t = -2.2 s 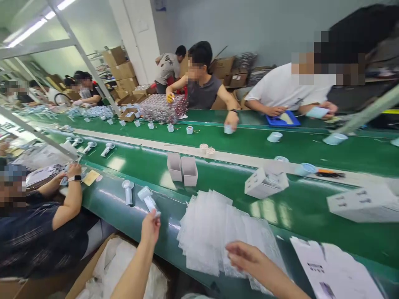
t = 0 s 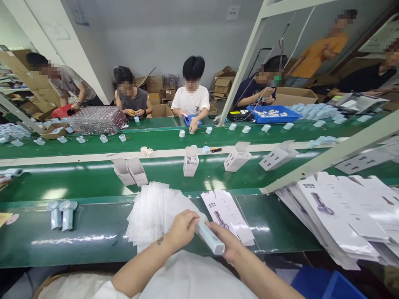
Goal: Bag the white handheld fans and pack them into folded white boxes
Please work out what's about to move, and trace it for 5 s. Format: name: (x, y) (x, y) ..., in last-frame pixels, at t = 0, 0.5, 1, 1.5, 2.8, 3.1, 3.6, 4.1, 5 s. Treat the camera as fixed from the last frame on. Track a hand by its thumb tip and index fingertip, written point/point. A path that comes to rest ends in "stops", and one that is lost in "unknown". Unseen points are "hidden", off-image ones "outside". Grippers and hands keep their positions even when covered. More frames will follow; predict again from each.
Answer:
white product box: (137, 172) (137, 172) (144, 178) (157, 169) (166, 162) stops
white handheld fan: (193, 227) (162, 214) (128, 165) (154, 153) (153, 157) hidden hidden hidden hidden
white handheld fan: (67, 214) (67, 214) (67, 214) (67, 214) (80, 207) (164, 196) (252, 225) (227, 246) (202, 237)
clear bubble wrap bag: (184, 208) (167, 217) (131, 166) (154, 153) (154, 156) hidden hidden hidden hidden
clear bubble wrap bag: hidden hidden hidden hidden hidden hidden (195, 215) (204, 211) (186, 219)
left hand: (197, 220)/(201, 223) (174, 218)/(170, 203) (119, 167)/(121, 169) (151, 159)/(152, 157) (85, 210)/(89, 218) (165, 208)/(166, 213) (210, 236)/(210, 229) (197, 210)/(197, 212) (186, 232)/(190, 227)

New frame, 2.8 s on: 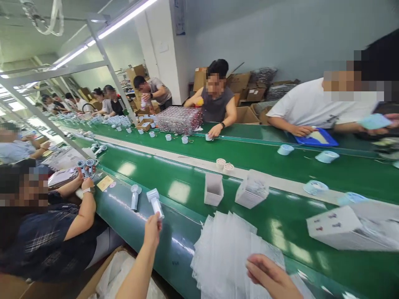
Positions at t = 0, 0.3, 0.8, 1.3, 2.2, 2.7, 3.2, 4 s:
white product box: (213, 190) (213, 190) (213, 190) (213, 190) (213, 190) (213, 190) (213, 190) (238, 201)
white handheld fan: (155, 203) (275, 264) hidden hidden outside outside outside (237, 185)
clear bubble wrap bag: hidden hidden outside outside outside outside outside (235, 183)
left hand: (160, 211)/(160, 220) (285, 298)/(275, 297) outside outside outside unknown
right hand: (246, 260)/(247, 263) (279, 255)/(282, 257) unknown

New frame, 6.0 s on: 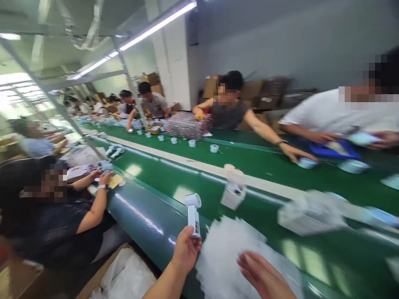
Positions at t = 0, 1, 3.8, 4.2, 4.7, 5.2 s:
white handheld fan: (194, 214) hidden outside (292, 297) (296, 296) hidden
clear bubble wrap bag: hidden (285, 295) outside outside (295, 297) hidden
left hand: (193, 225)/(196, 233) outside outside outside outside unknown

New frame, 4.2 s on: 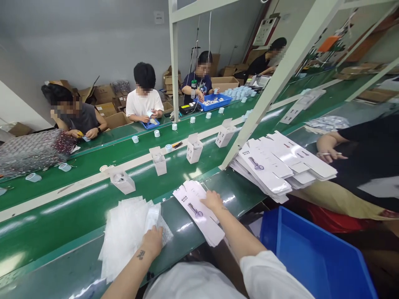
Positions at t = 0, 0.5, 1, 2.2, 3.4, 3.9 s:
white product box: (197, 210) (198, 216) (203, 216) (184, 239) (167, 231) (172, 244)
left hand: (158, 242)/(162, 229) (194, 191)/(189, 186) unknown
right hand: (200, 200)/(203, 194) (204, 204)/(207, 198) (209, 215)/(216, 206) (202, 256)/(162, 219) (168, 255)/(159, 223) (180, 264)/(157, 233)

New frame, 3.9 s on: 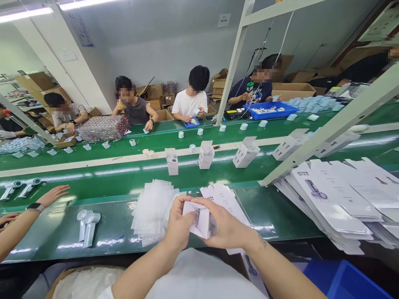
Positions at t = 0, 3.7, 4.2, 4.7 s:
white product box: (198, 219) (202, 221) (205, 210) (209, 209)
white handheld fan: hidden (176, 203) (177, 205) (206, 205)
clear bubble wrap bag: hidden (178, 204) (179, 205) (206, 205)
left hand: (198, 213)/(190, 200) (179, 219)/(173, 206) (175, 210)/(175, 204) (187, 210)/(194, 213)
right hand: (205, 234)/(193, 200) (205, 228)/(203, 207) (208, 211)/(207, 199) (209, 207)/(202, 196)

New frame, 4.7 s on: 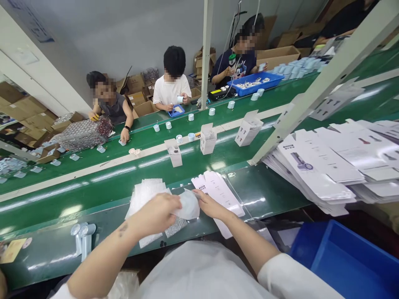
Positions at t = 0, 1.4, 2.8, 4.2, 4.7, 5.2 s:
white product box: (197, 203) hidden (193, 194) (157, 162) (153, 164) (190, 189)
white handheld fan: (186, 205) hidden (195, 190) (155, 157) (154, 163) (169, 174)
clear bubble wrap bag: (186, 205) hidden (195, 189) (155, 156) (154, 162) (169, 173)
left hand: (167, 214)/(176, 215) (194, 208)/(198, 209) (192, 193)/(192, 184) (125, 214)/(119, 205) (143, 172)/(147, 168) (187, 198)/(188, 191)
right hand: (197, 201)/(189, 190) (196, 196)/(191, 198) (195, 204)/(191, 184) (161, 167)/(157, 156) (163, 174)/(160, 163) (188, 202)/(189, 182)

